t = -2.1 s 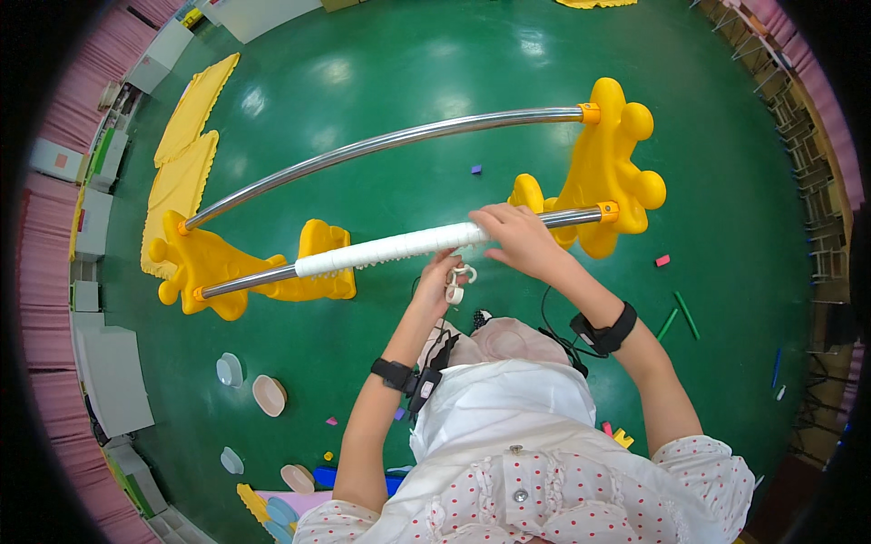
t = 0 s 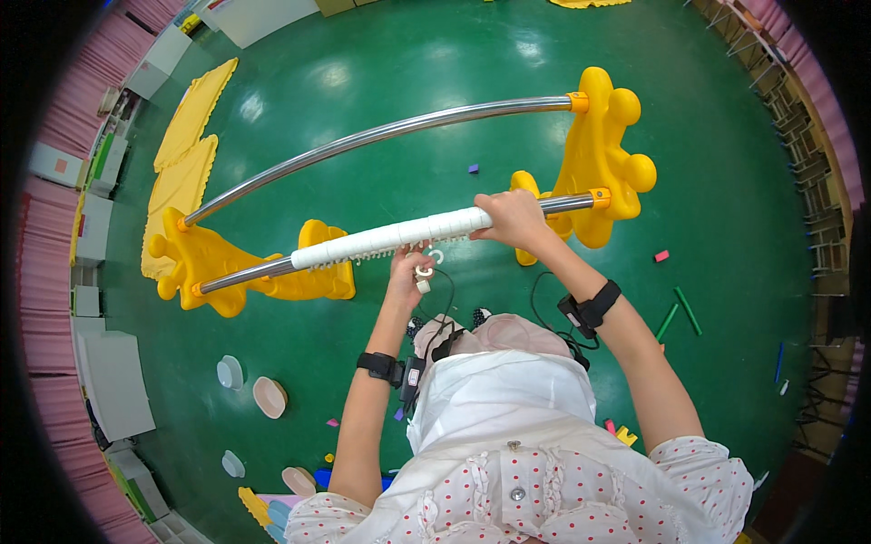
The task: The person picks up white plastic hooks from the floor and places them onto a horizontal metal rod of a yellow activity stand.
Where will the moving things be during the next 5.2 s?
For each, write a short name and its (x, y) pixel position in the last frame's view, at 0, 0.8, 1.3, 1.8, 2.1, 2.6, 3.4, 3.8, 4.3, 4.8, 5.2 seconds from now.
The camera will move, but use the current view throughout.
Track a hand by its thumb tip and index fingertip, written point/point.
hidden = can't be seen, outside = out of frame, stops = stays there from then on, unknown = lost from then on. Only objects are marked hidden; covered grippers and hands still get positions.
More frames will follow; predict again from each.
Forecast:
white plastic hooks (small bunch): (426, 271) (433, 267) (444, 266) (444, 264) (450, 268) (455, 263) (365, 292) (360, 288) (381, 291) (394, 287) (405, 282)
left hand: (426, 256)/(419, 238) (432, 248)/(424, 234) (445, 247)/(443, 237) (448, 245)/(446, 236) (460, 240)/(450, 231) (463, 237)/(455, 231) (363, 264)/(357, 256) (351, 262)/(351, 256) (379, 262)/(382, 257) (384, 258)/(389, 255) (400, 254)/(403, 253)
right hand: (473, 237)/(487, 213) (474, 236)/(489, 214) (478, 240)/(480, 214) (476, 238)/(483, 214) (469, 242)/(486, 216) (478, 244)/(474, 225) (397, 260)/(384, 249) (395, 261)/(380, 252) (395, 263)/(398, 247) (380, 262)/(405, 243) (403, 250)/(424, 246)

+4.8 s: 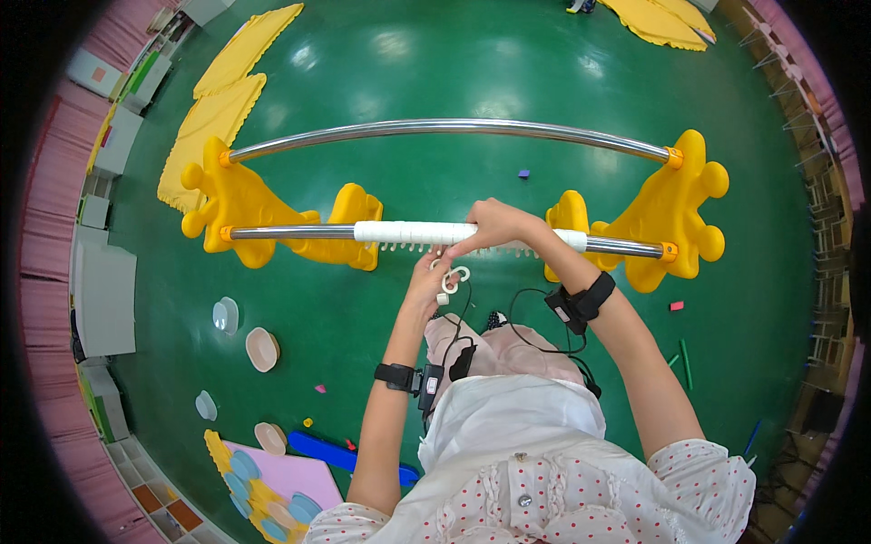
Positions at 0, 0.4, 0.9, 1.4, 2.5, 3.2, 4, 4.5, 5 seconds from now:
white plastic hooks (small bunch): (450, 282) (464, 280) (473, 282) (484, 282) (494, 276) (490, 279) (402, 280) (330, 275) (333, 291)
white plastic hook: hidden hidden hidden hidden hidden hidden hidden (339, 266) (342, 287)
left hand: (450, 251)/(452, 248) (467, 251)/(469, 250) (477, 254)/(477, 252) (496, 259)/(493, 254) (506, 256)/(499, 246) (506, 258)/(499, 250) (412, 267)/(414, 262) (328, 264)/(334, 252) (336, 287)/(345, 264)
right hand: (453, 256)/(477, 242) (481, 251)/(496, 250) (478, 246)/(494, 247) (522, 262)/(525, 238) (517, 259)/(523, 233) (515, 261)/(521, 236) (522, 252)/(521, 222) (339, 271)/(336, 247) (340, 307)/(342, 293)

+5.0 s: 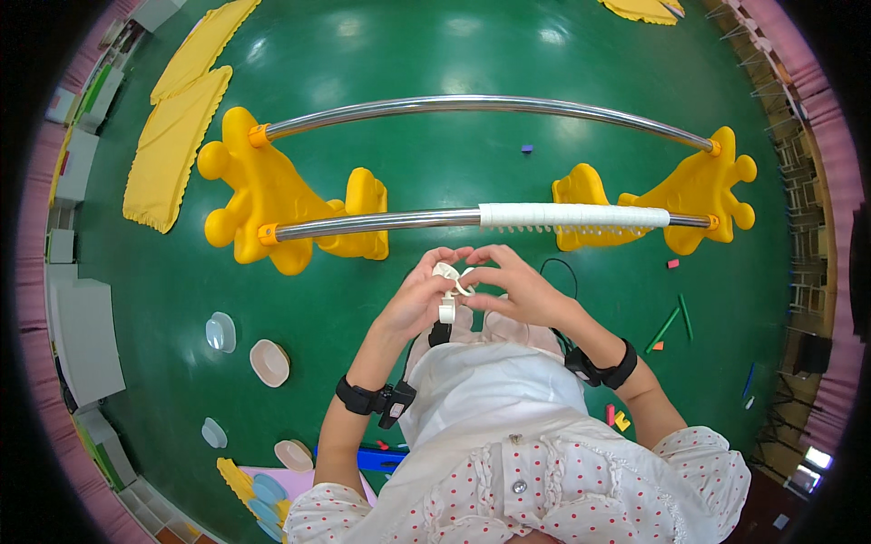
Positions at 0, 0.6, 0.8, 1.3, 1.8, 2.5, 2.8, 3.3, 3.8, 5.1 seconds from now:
white plastic hooks (small bunch): (446, 288) (417, 268) hidden hidden hidden hidden (438, 193) (435, 197) hidden (416, 274)
white plastic hook: (463, 282) (481, 216) (462, 207) (471, 217) (466, 219) (468, 215) (466, 221) (467, 216) hidden hidden
left hand: (452, 282)/(455, 255) (440, 250)/(441, 243) (444, 212)/(454, 186) (452, 224)/(475, 198) (455, 230)/(465, 203) (464, 231)/(462, 209) (465, 233)/(461, 211) (463, 229)/(463, 205) (471, 231)/(468, 215) (446, 268)/(445, 230)
right hand: (469, 305)/(466, 288) (480, 249)/(483, 247) (465, 236)/(465, 234) (462, 244)/(463, 246) (460, 245)/(464, 244) (470, 256)/(473, 238) (537, 241)/(531, 215) (536, 230)/(544, 203) (531, 233)/(539, 197) (469, 253)/(458, 250)

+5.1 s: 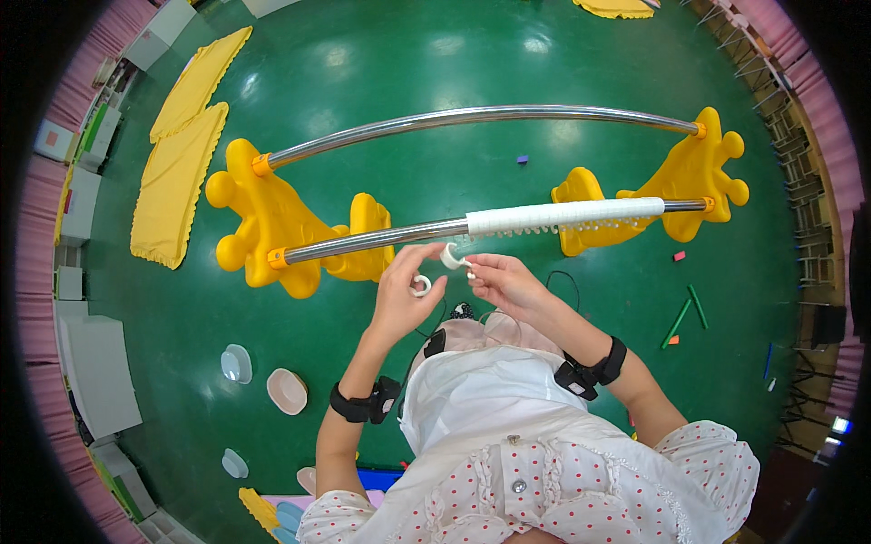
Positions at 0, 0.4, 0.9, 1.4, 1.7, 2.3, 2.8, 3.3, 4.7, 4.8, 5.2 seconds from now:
white plastic hooks (small bunch): (421, 286) (440, 243) hidden hidden hidden hidden hidden hidden (474, 342) (471, 345) (443, 299)
white plastic hook: (453, 258) (464, 228) (461, 224) (464, 223) (454, 230) (455, 228) hidden hidden hidden hidden hidden
left hand: (448, 277)/(444, 241) (467, 241)/(459, 211) (460, 237)/(454, 214) (450, 236)/(445, 213) (443, 241)/(440, 216) (453, 240)/(451, 220) (452, 230)/(452, 213) (446, 238)/(447, 215) (457, 329)/(459, 315) (459, 328)/(453, 314) (433, 299)/(429, 294)
right hand: (470, 262)/(460, 260) (468, 248)/(461, 244) (512, 237)/(509, 205) (504, 237)/(506, 212) (499, 237)/(505, 214) (503, 232)/(507, 210) (539, 229)/(534, 207) (630, 214)/(633, 194) (489, 342)/(476, 329) (482, 345)/(468, 329) (441, 301)/(441, 300)

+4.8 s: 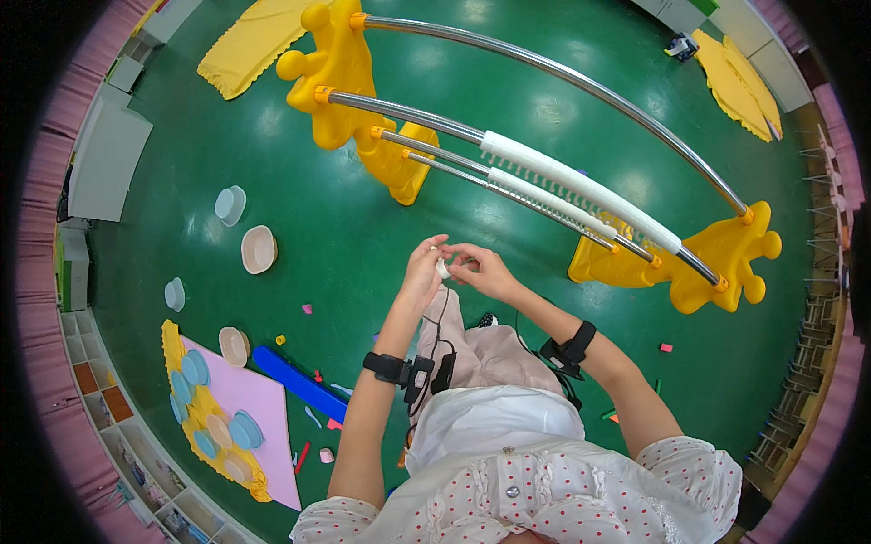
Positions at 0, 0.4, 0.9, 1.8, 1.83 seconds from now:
white plastic hooks (small bunch): (442, 268) (444, 218) (491, 182) stops
left hand: (442, 246)/(444, 234) (435, 213)/(435, 206) (465, 203)/(465, 190) (477, 203)/(478, 178) (477, 202)/(478, 178)
right hand: (452, 272)/(449, 252) (441, 215)/(441, 218) (490, 187)/(500, 175) (485, 187)/(492, 176) (485, 188)/(491, 176)

